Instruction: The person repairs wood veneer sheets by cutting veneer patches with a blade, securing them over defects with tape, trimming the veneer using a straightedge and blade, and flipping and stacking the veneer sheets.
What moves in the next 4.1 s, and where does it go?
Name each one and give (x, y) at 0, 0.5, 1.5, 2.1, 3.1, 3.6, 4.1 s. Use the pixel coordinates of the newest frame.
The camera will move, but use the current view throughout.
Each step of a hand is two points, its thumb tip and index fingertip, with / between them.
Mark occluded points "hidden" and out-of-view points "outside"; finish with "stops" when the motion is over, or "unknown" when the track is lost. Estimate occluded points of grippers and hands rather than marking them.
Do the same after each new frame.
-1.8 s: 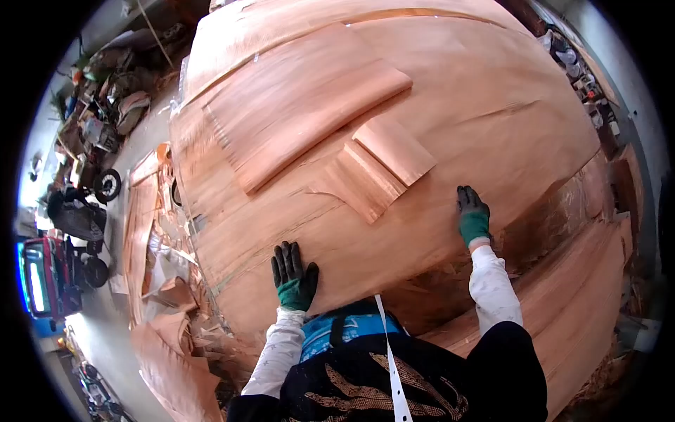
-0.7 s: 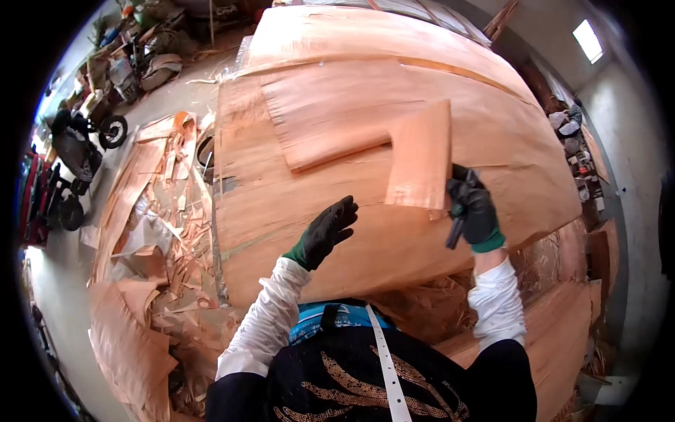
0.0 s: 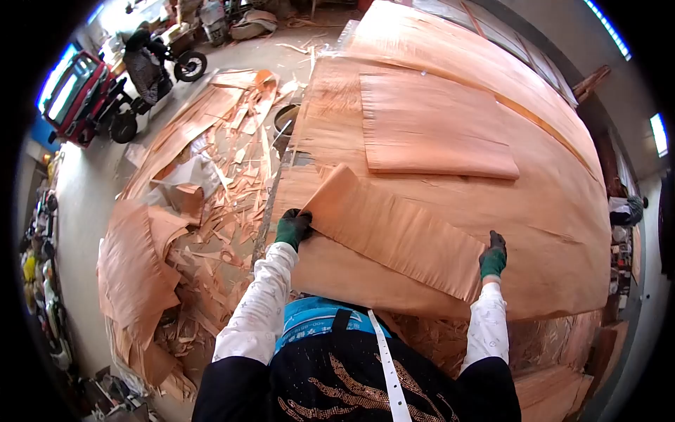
narrow veneer strip: (392, 232) (403, 235) (325, 191) (317, 208) stops
left hand: (309, 211)/(306, 214) (319, 217)/(314, 208) (290, 179)/(289, 178) (282, 187)/(268, 172) (302, 172)/(302, 145) stops
right hand: (490, 244)/(491, 232) (494, 249)/(491, 232) (353, 132)/(362, 136) (343, 155)/(354, 154) (309, 143)/(308, 138) (299, 143)/(297, 139) (341, 182)/(340, 179)

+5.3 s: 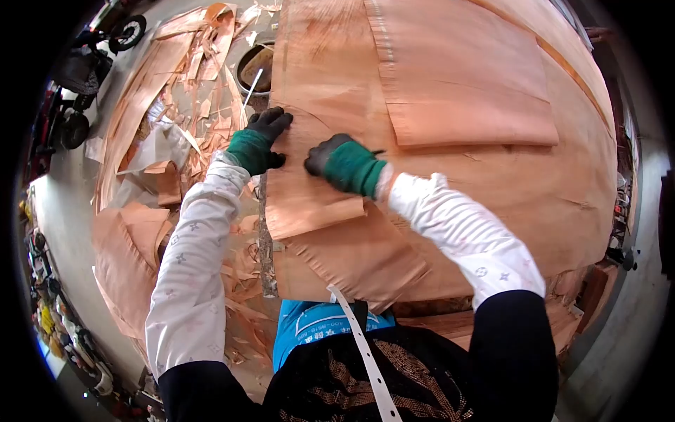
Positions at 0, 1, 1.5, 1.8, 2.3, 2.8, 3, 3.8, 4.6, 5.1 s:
narrow veneer strip: (327, 216) (353, 244) hidden outside (415, 13) stops
black utility knife: (371, 154) (455, 234) (423, 164) (403, 128) (365, 156) (367, 154) (368, 154) (360, 136) (355, 194) (372, 202)
white perforated tape strip: (369, 359) (369, 359) (369, 359) (369, 359) (369, 359) (327, 301) (312, 262) (285, 231) (308, 255) (271, 252)
left hand: (277, 158)/(289, 115) (279, 159)/(287, 115) (283, 158)/(287, 115) (272, 149)/(287, 116) (277, 147)/(288, 117) (282, 383)/(291, 353) (256, 169)/(265, 161) (250, 145)/(248, 151) (276, 204)/(272, 191) (266, 177)/(269, 172)
right hand: (322, 168)/(318, 168) (385, 231)/(392, 227) unknown

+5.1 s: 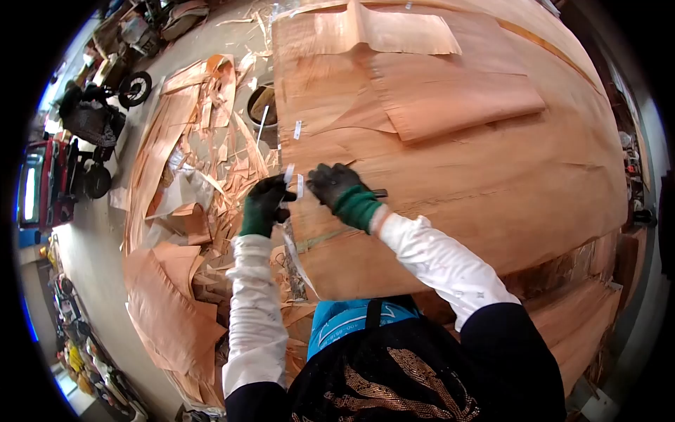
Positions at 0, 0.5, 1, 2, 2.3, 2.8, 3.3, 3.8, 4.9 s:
wide rectangular veneer sheet: (456, 90) (456, 90) (456, 90) (456, 90) (456, 90) (456, 82) (478, 63) (488, 169) (467, 207)
black utility knife: (376, 193) (394, 183) (411, 174) hidden hidden hidden hidden hidden hidden
white perforated tape strip: (297, 262) (331, 259) (308, 269) (386, 399) (404, 401) (428, 403) stops
left hand: (282, 183)/(285, 180) (345, 169)/(332, 156) (306, 186)/(300, 188) (502, 392)/(495, 388) (583, 352)/(577, 347) (497, 159)/(490, 120) (465, 58)/(478, 52) (451, 258)/(461, 245) (400, 315)/(382, 303)
right hand: (321, 192)/(313, 184) (365, 173)/(353, 156) (360, 179)/(351, 168) (485, 231)/(484, 207) (471, 224)/(471, 203) (517, 134)/(514, 121) (555, 97)/(553, 93) (540, 242)/(532, 235) (480, 267)/(477, 251)

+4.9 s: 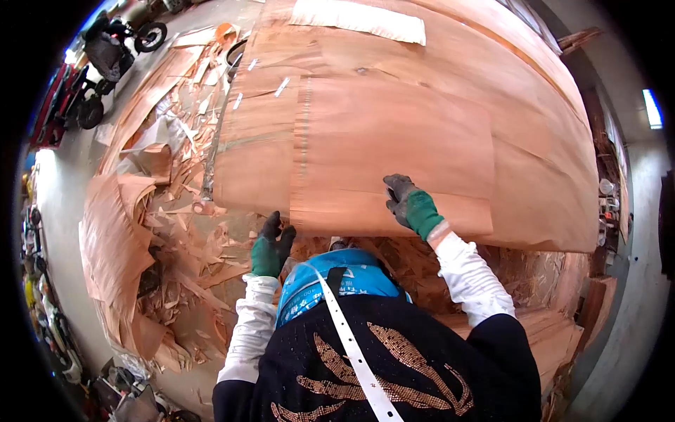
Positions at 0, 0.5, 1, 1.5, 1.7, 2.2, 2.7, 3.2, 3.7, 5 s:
wide rectangular veneer sheet: (392, 158) (396, 160) (396, 160) (397, 167) (397, 169) (388, 175) (413, 240) (391, 209) (321, 203) (330, 182)
left hand: (291, 229)/(276, 216) (297, 230)/(295, 221) (307, 225)/(309, 221) (306, 248)/(309, 229) (303, 258)/(306, 238) (295, 263)/(291, 228) (320, 318)/(335, 316) (260, 282)/(262, 270) (230, 226)/(229, 221) (257, 155)/(247, 134)
right hand: (388, 200)/(387, 184) (403, 195)/(400, 184) (387, 196)/(376, 186) (387, 220)/(375, 203) (382, 233)/(371, 218) (389, 258)/(385, 241) (531, 361)/(548, 340) (401, 133)/(394, 105) (275, 129)/(275, 125) (394, 168)/(394, 151)

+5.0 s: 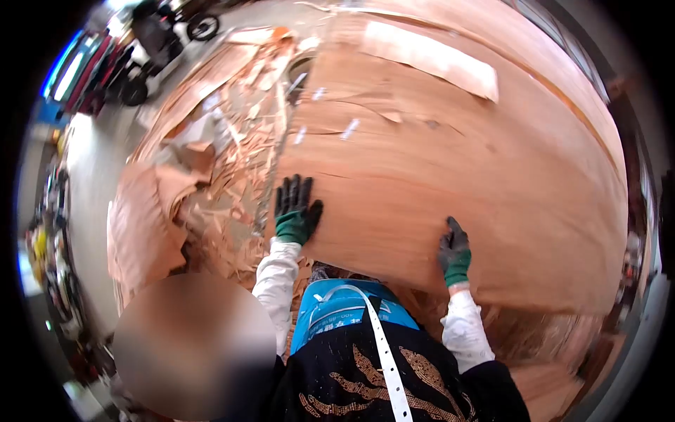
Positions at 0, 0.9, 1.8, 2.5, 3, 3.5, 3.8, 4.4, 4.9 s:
black utility knife: hidden hidden (325, 160) (424, 187) (540, 239) (505, 232) (479, 227) (416, 216) (507, 210)
left hand: (317, 203)/(309, 179) (308, 197)/(299, 172) (306, 198)/(296, 166) (298, 197)/(294, 158) (299, 197)/(295, 157) (284, 190)/(298, 164) (289, 185)/(294, 161) (325, 201)/(330, 169) (349, 223)/(355, 184)
right hand: (448, 237)/(451, 220) (445, 239)/(451, 221) (298, 176)/(288, 162) (393, 187)/(390, 185) (519, 230)/(514, 225) (293, 208)/(288, 204) (278, 204)/(275, 203) (380, 220)/(377, 220) (480, 218)/(475, 217)

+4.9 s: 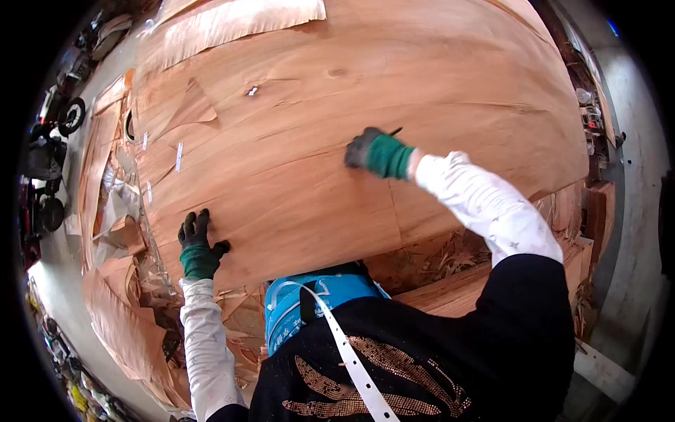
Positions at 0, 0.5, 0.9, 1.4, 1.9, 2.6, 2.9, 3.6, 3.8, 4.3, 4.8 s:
black utility knife: (392, 133) (360, 155) (332, 175) (294, 204) stops
white perforated tape strip: (352, 361) (352, 361) (352, 361) hidden hidden (319, 219) (319, 246) (302, 241) (283, 254) (296, 248) (232, 277)
left hand: (224, 247)/(205, 211) (226, 247)/(203, 213) (218, 234)/(204, 211) (213, 235)/(202, 212) (333, 339)/(342, 303) (376, 158)/(369, 151) (368, 174)/(359, 170) (283, 191)/(283, 189) (243, 221)/(245, 227) (250, 243)/(249, 241) (171, 281)/(172, 277)
right hand: (359, 160)/(353, 162) (304, 198)/(298, 191) (308, 260)/(317, 257) (316, 125)/(317, 123) (405, 180)/(401, 167) (398, 161)/(399, 133) (378, 164)/(369, 149) (313, 179)/(301, 163) (312, 179)/(299, 163) (265, 239)/(249, 229) (255, 245)/(238, 233)

